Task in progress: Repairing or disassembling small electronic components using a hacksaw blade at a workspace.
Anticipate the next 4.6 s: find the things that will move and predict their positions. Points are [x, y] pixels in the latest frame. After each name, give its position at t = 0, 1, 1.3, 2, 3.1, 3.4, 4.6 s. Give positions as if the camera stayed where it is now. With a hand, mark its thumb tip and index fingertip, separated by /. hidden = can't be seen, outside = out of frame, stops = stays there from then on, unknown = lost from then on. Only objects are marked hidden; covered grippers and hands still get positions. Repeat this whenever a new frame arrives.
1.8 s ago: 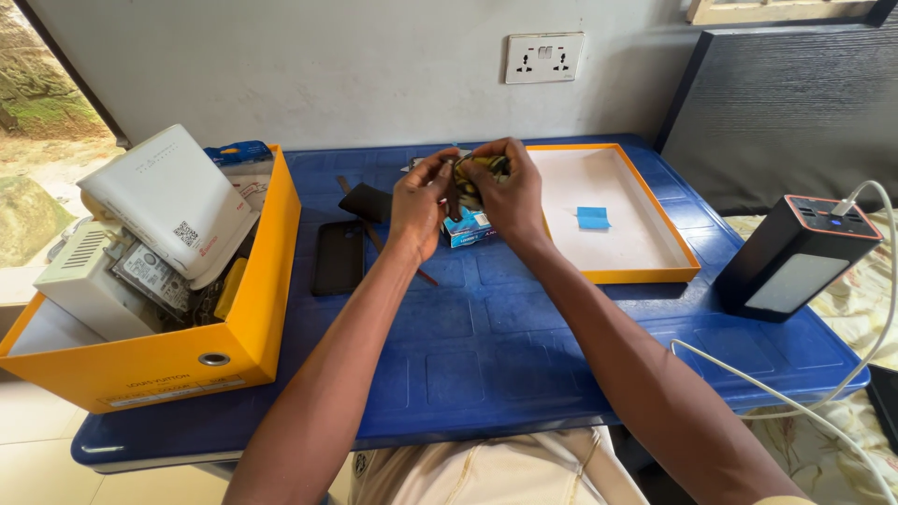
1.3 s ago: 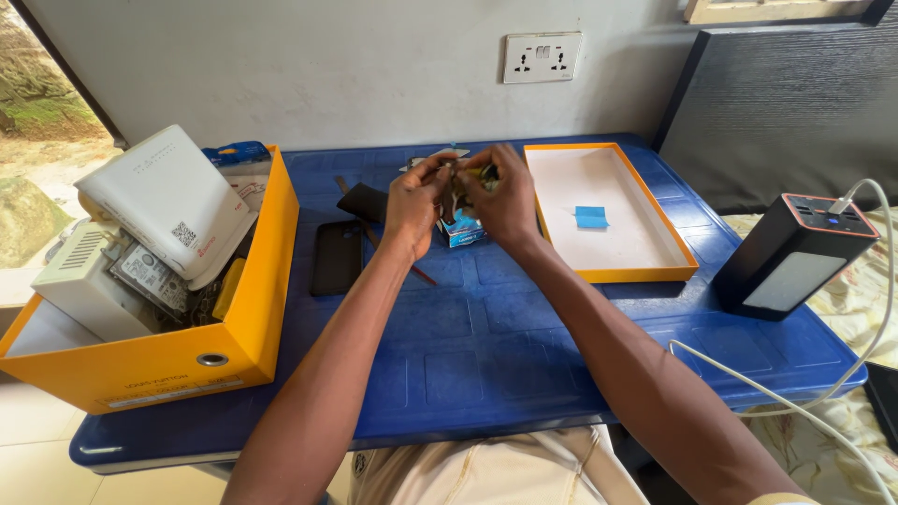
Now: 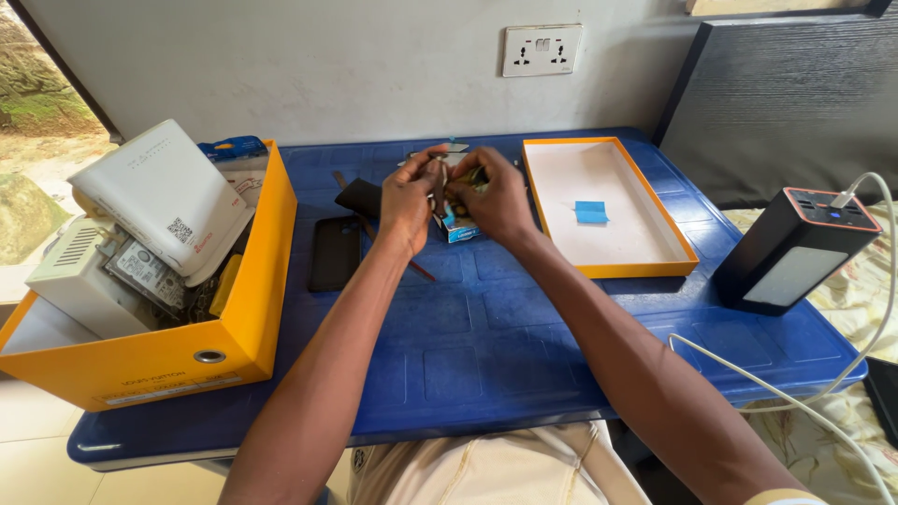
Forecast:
small metal tool: [439, 188] [440, 191] [439, 190] [446, 187] [445, 183] [444, 186] [461, 176]
yellow patterned cloth: [467, 188] [471, 173] [467, 182] [476, 179] [473, 179] [468, 182] [501, 160]
left hand: [440, 162]/[449, 150] [441, 167]/[456, 156] [438, 166]/[453, 155] [443, 164]/[458, 157] [442, 164]/[458, 158] [440, 166]/[459, 163] [457, 186]/[472, 160]
right hand: [453, 184]/[466, 172] [455, 171]/[464, 160] [449, 180]/[459, 168] [461, 175]/[469, 162] [458, 176]/[468, 164] [450, 184]/[461, 171] [490, 153]/[499, 144]

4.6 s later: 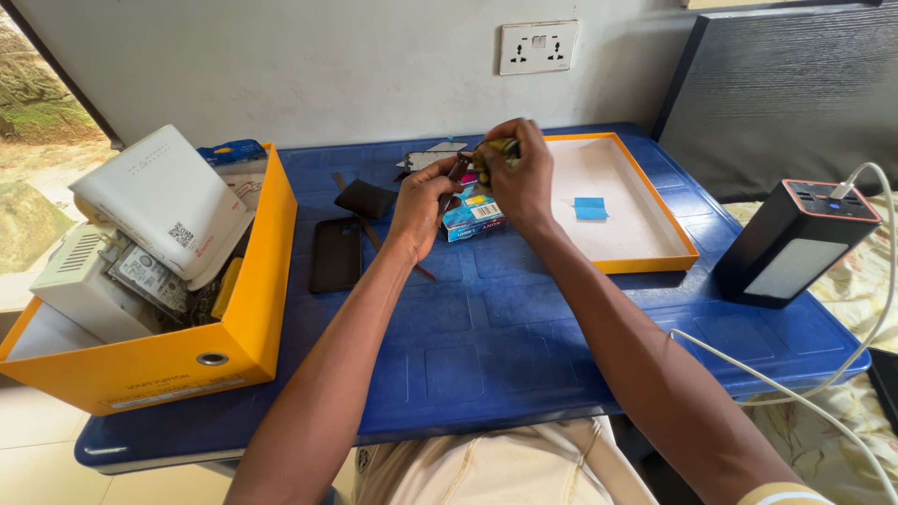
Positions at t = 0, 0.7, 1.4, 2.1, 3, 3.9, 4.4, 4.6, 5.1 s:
small metal tool: [455, 174] [450, 184] [416, 166] [401, 138] [127, 282] hidden hidden hidden hidden
yellow patterned cloth: [494, 157] [490, 158] [460, 189] [434, 202] [232, 303] [240, 295] [425, 176] [502, 153] [529, 157]
left hand: [451, 184]/[465, 159] [454, 173]/[464, 163] [406, 152]/[399, 149] [394, 120]/[386, 108] [95, 288]/[102, 273] [81, 295]/[101, 271] [333, 209]/[349, 193] [397, 156]/[399, 125] [439, 152]/[437, 138]
right hand: [482, 150]/[491, 142] [482, 148]/[490, 140] [440, 194]/[454, 172] [415, 162]/[418, 165] [168, 271]/[175, 260] [179, 277]/[175, 269] [392, 162]/[403, 154] [475, 156]/[486, 115] [516, 147]/[525, 130]

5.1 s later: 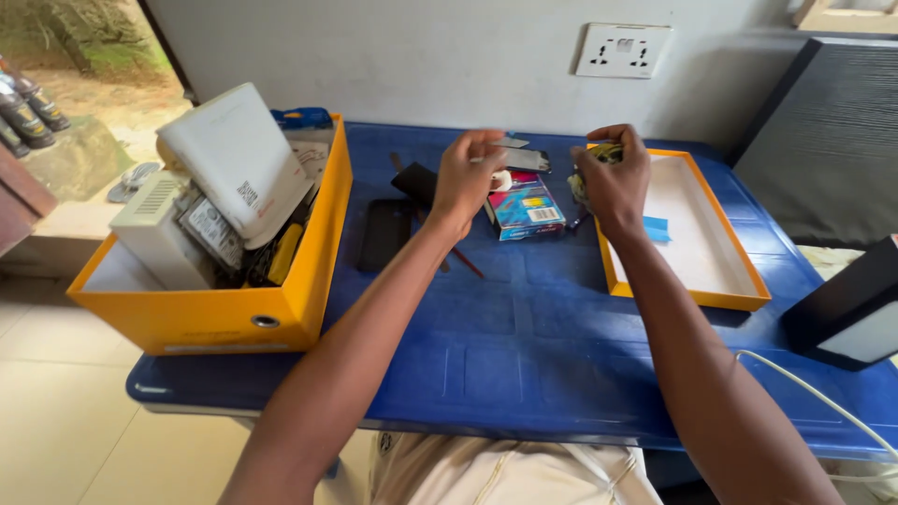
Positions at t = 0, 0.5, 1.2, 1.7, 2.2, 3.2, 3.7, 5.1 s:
yellow patterned cloth: [595, 168] [631, 157] [549, 188] [453, 250] [470, 235] [506, 204] [551, 159] [553, 142]
long hacksaw blade: [420, 213] [420, 213] [420, 213] [424, 228] [447, 233] [469, 171] [520, 185] [531, 232]
left hand: [503, 151]/[503, 137] [480, 163]/[471, 153] [431, 147]/[416, 158] [431, 219]/[410, 211] [450, 230]/[430, 214] [460, 165]/[466, 153] [493, 179]/[502, 157] [515, 169]/[517, 163]
right hand: [583, 156]/[596, 140] [628, 117]/[634, 126] [526, 173]/[529, 178] [433, 260]/[449, 252] [452, 260]/[468, 259] [471, 209]/[486, 213] [526, 160]/[552, 146] [541, 144]/[548, 130]

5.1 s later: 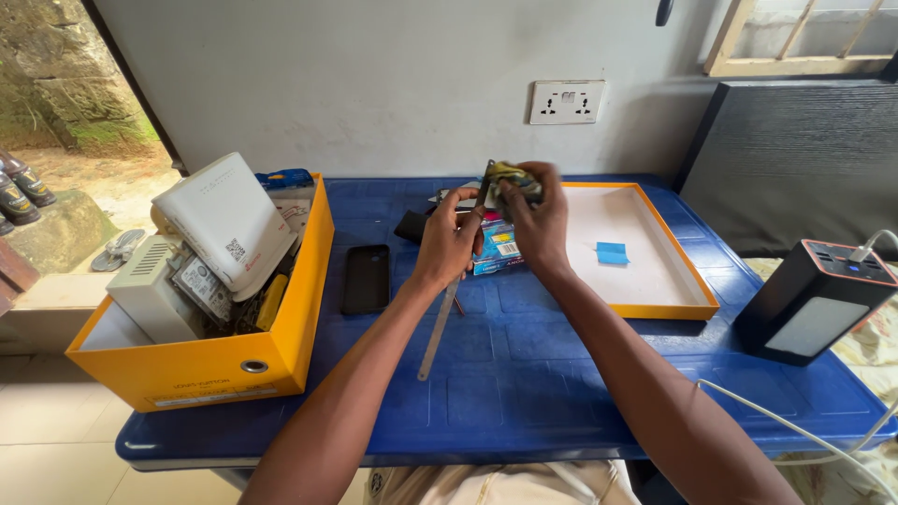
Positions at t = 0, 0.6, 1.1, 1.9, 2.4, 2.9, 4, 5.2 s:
yellow patterned cloth: [512, 184] [498, 184] [493, 198] [515, 201] [497, 220] [497, 222] [518, 210] [547, 200]
long hacksaw blade: [457, 269] [449, 269] [450, 269] [450, 281] [452, 279] [460, 263] [467, 261] [507, 233]
left hand: [480, 210]/[482, 204] [479, 208]/[482, 187] [476, 208]/[481, 193] [483, 224]/[491, 215] [479, 225]/[481, 230] [482, 236]/[487, 218] [493, 239]/[489, 240] [505, 254]/[508, 231]
right hand: [501, 187]/[506, 174] [488, 195]/[489, 174] [487, 202]/[488, 184] [502, 198]/[507, 186] [485, 213]/[486, 198] [490, 215]/[492, 202] [506, 205]/[510, 193] [530, 196]/[539, 184]

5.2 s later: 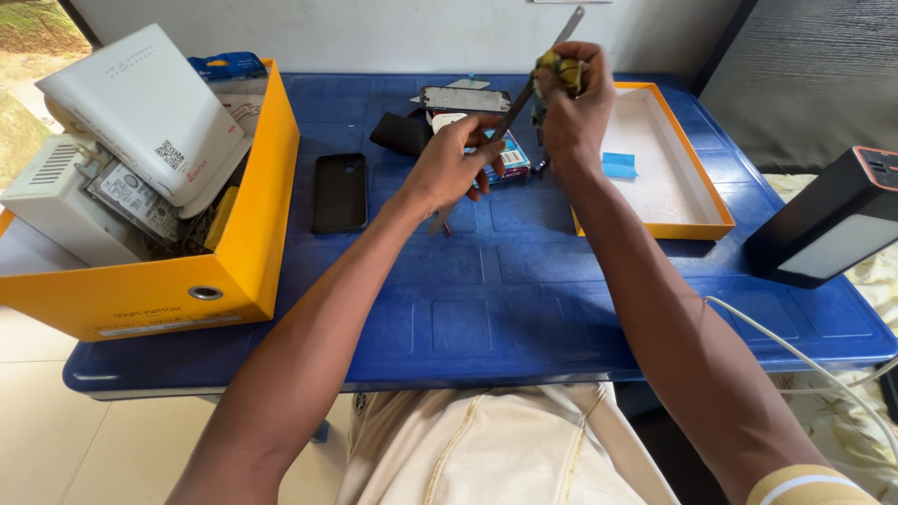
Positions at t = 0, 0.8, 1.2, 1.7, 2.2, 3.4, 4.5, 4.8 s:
yellow patterned cloth: [557, 80] [536, 83] [510, 101] [502, 109] [516, 101] [518, 98] [540, 83] [564, 75]
long hacksaw blade: [507, 122] [498, 111] [495, 101] [489, 108] [498, 110] [510, 86] [524, 83] [540, 80]
left hand: [503, 149]/[506, 121] [489, 141]/[494, 137] [481, 132]/[485, 125] [484, 135]/[491, 130] [496, 144]/[499, 141] [493, 130]/[505, 154] [495, 134]/[500, 161] [499, 150]/[502, 170]
right hand: [536, 75]/[549, 57] [521, 77]/[532, 59] [491, 99]/[502, 81] [490, 101]/[497, 85] [503, 92]/[511, 76] [505, 92]/[517, 75] [519, 78]/[529, 60] [546, 64]/[559, 49]

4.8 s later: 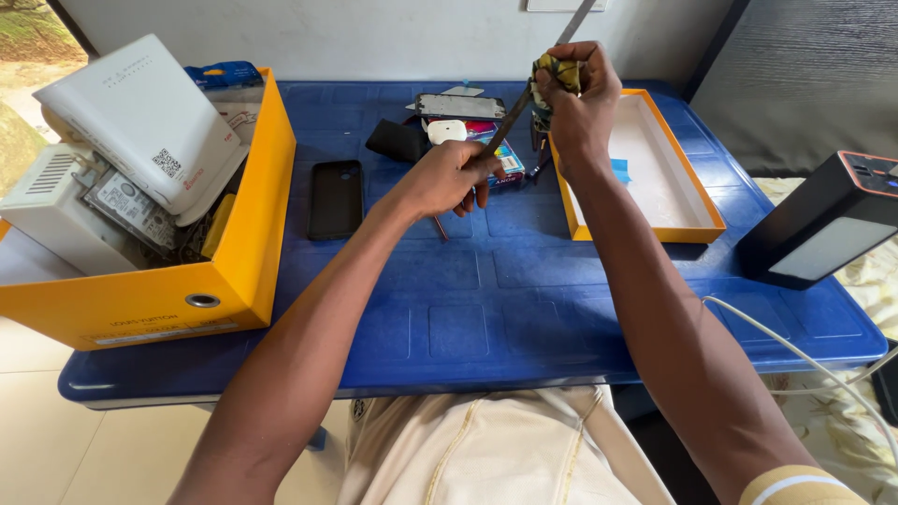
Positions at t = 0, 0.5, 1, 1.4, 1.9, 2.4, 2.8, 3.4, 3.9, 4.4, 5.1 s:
yellow patterned cloth: [556, 84] [498, 114] [538, 87] [488, 119] [488, 120] [514, 101] [486, 121] [496, 116] [469, 135] [467, 144] [468, 142]
long hacksaw blade: [532, 88] [495, 73] [533, 61] [485, 65] [486, 65] [507, 58] [454, 61] [474, 53] [427, 62] [421, 62] [393, 69]
left hand: [493, 157]/[496, 177] [480, 158]/[484, 185] [493, 178]/[491, 200] [480, 154]/[486, 175] [473, 144]/[479, 154] [494, 150]/[489, 163] [479, 154]/[481, 156] [489, 160]/[483, 171] [454, 101]/[451, 110] [441, 100]/[447, 103] [400, 80]/[425, 77]
right hand: [537, 73]/[550, 59] [488, 106]/[499, 90] [513, 86]/[525, 69] [471, 122]/[481, 104] [471, 121]/[478, 105] [498, 96]/[508, 80] [470, 123]/[477, 103] [479, 121]/[485, 99] [459, 145]/[459, 122] [447, 157]/[451, 134] [456, 171]/[449, 137]

